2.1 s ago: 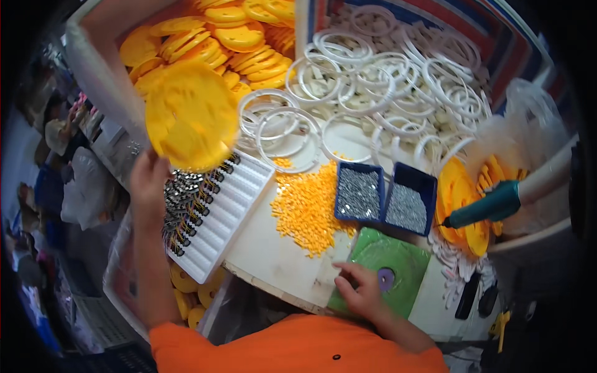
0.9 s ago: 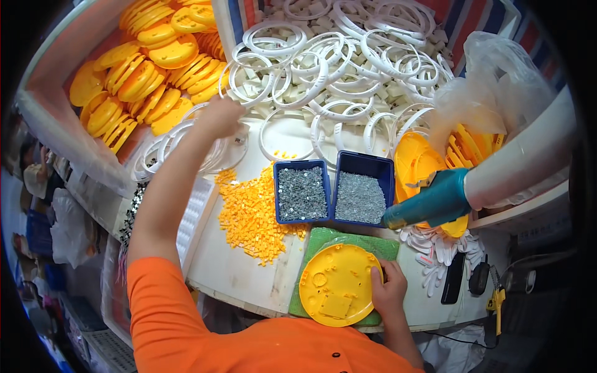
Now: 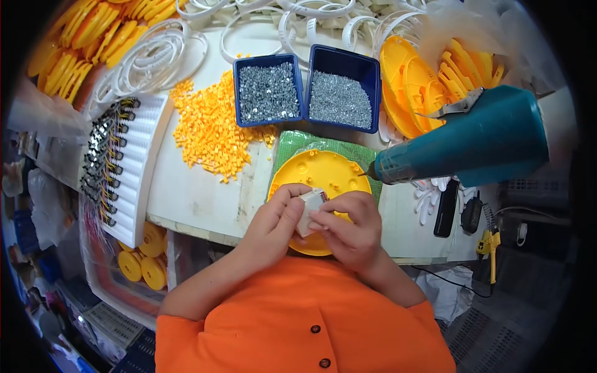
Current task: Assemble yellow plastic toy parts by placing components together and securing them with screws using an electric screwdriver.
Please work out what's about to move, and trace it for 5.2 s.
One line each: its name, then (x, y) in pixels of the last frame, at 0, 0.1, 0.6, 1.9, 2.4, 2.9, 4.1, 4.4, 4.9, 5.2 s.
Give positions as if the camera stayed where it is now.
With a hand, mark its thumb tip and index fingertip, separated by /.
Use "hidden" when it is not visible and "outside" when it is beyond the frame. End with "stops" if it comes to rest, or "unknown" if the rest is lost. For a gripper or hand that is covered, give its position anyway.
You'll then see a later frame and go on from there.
small white gearbox: (311, 211) (326, 210) (319, 196) (323, 200) stops
teal electric screwdriver: (471, 145) (471, 145) (471, 145) (471, 145) (471, 145) (471, 145) (471, 145) (471, 145) (471, 148) (458, 168)
left hand: (295, 196)/(308, 194) (293, 212)/(290, 188) (312, 219)/(324, 168) (333, 102)/(329, 94) (318, 137)/(315, 134) (306, 192)/(308, 187) (332, 119)/(326, 113) (307, 221)/(303, 213) stops
right hand: (320, 223)/(318, 212) (336, 220)/(336, 210) (324, 209)/(327, 201) (373, 125)/(372, 121) (331, 188)/(332, 182) (373, 141)/(373, 133) (338, 215)/(340, 210) (366, 203)/(368, 196) (538, 210)/(406, 90) (487, 202)/(402, 126)

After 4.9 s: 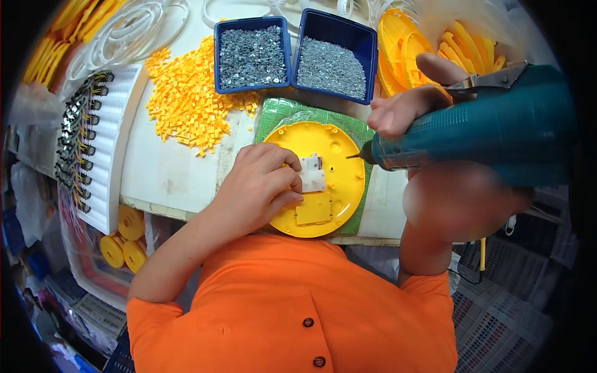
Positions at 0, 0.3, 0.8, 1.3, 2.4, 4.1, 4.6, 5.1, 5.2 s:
teal electric screwdriver: (480, 129) (463, 148) (444, 180) (417, 216) (432, 171) (386, 217) (485, 111) (473, 85) (473, 85)
left hand: (296, 199)/(292, 192) (295, 200)/(292, 191) (292, 200)/(291, 187) (318, 202)/(329, 148) (291, 215)/(303, 191) (290, 209)/(293, 187) (137, 101)/(131, 86) (113, 68)/(112, 62) (113, 71)/(111, 67)
right hand: (553, 205)/(418, 54) (499, 188)/(409, 94) (474, 206)/(387, 123) (431, 221)/(362, 179) (461, 193)/(378, 114) (377, 237)/(310, 183) (485, 149)/(456, 79) (438, 169)/(436, 137) (427, 168)/(428, 142)

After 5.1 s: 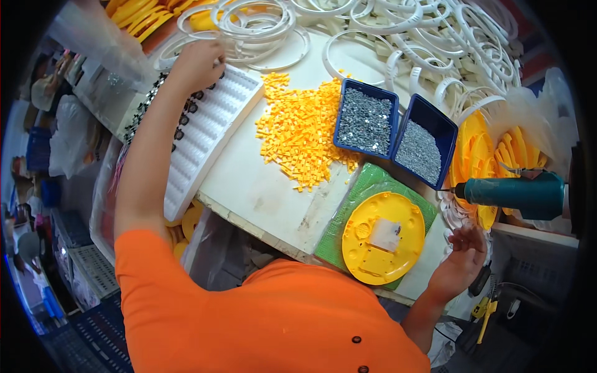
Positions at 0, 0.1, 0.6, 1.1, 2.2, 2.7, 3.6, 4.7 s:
teal electric screwdriver: (513, 193) (513, 193) (513, 193) (513, 193) (513, 193) (521, 202) (466, 249) (453, 238)
small speaker with wires and circuit board: hidden hidden (195, 49) (181, 24) (371, 230) stops
left hand: (219, 64)/(220, 58) (219, 68)/(218, 62) (193, 48)/(193, 48) (149, 29)/(166, 28) (363, 126)/(365, 115) (357, 121)/(355, 113) (363, 232)/(367, 228) (362, 231)/(374, 194)
right hand: (472, 253)/(477, 227) (465, 250)/(471, 230) (452, 259)/(453, 243) (400, 259)/(389, 244) (368, 246)/(376, 236) (533, 255)/(497, 161) (487, 267)/(438, 199) (463, 268)/(416, 202)

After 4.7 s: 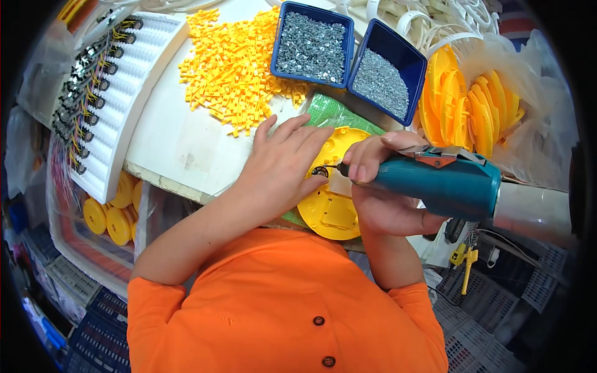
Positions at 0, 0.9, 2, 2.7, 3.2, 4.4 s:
teal electric screwdriver: (434, 182) (470, 205) (444, 213) (426, 220) (476, 189) (400, 26)
left hand: (320, 177)/(330, 131) (303, 54)/(305, 44) (323, 206)/(337, 173) (311, 211)/(329, 171) (289, 181)/(289, 139) (257, 150)/(270, 145)
right hand: (456, 220)/(388, 134) (496, 240)/(455, 147) (467, 243)/(412, 168) (440, 242)/(383, 176) (503, 237)/(459, 119) (440, 250)/(439, 242)

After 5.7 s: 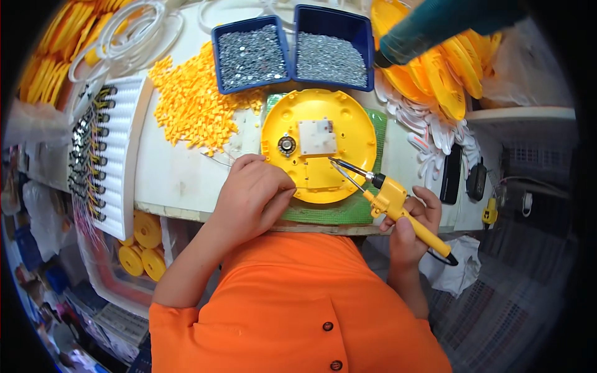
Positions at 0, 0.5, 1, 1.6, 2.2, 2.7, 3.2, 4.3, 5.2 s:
yellow soldering gun: (396, 205) (368, 213) (365, 213) (353, 215) (376, 211) (376, 212) (378, 211) (387, 231) (380, 231)
left hand: (289, 194)/(288, 189) (296, 171)/(292, 169) stops
right hand: (399, 218)/(411, 186) (367, 234)/(382, 213) (362, 237)/(377, 215) (354, 237)/(361, 217) (371, 241)/(391, 213) (374, 241)/(394, 214) (375, 237)/(398, 212) (383, 251)/(403, 237) (375, 253)/(396, 233)

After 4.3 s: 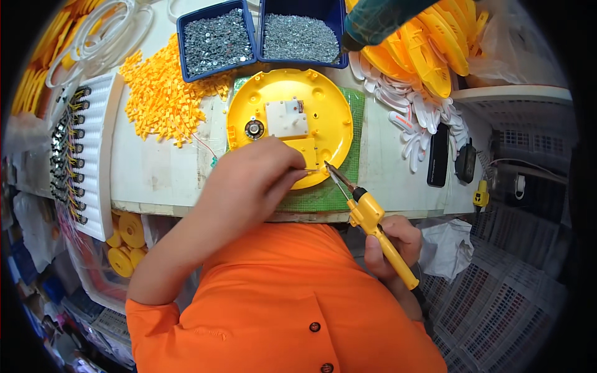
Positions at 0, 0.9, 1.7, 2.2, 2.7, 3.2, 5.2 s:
round yellow plastic toy base: (290, 128) (290, 128) (290, 128) (290, 128) (288, 139) (284, 150) (284, 150)
small speaker with wires and circuit board: (254, 129) (254, 129) (254, 129) (254, 129) (243, 139) (247, 157) hidden
yellow soldering gun: (369, 216) (362, 217) (383, 208) (396, 167) (372, 137) (359, 154) (356, 180)
left hand: (292, 176)/(289, 170) (306, 168)/(304, 165) (306, 169)/(304, 165) (191, 160)/(208, 139) (147, 138)/(146, 134) (309, 188)/(310, 177) (282, 138)/(274, 136)
right hand: (366, 239)/(387, 222) (358, 241)/(379, 219) (374, 236)/(397, 213) (376, 202)/(393, 166) (340, 163)/(358, 134) (333, 187)/(351, 161) (361, 201)/(368, 170)

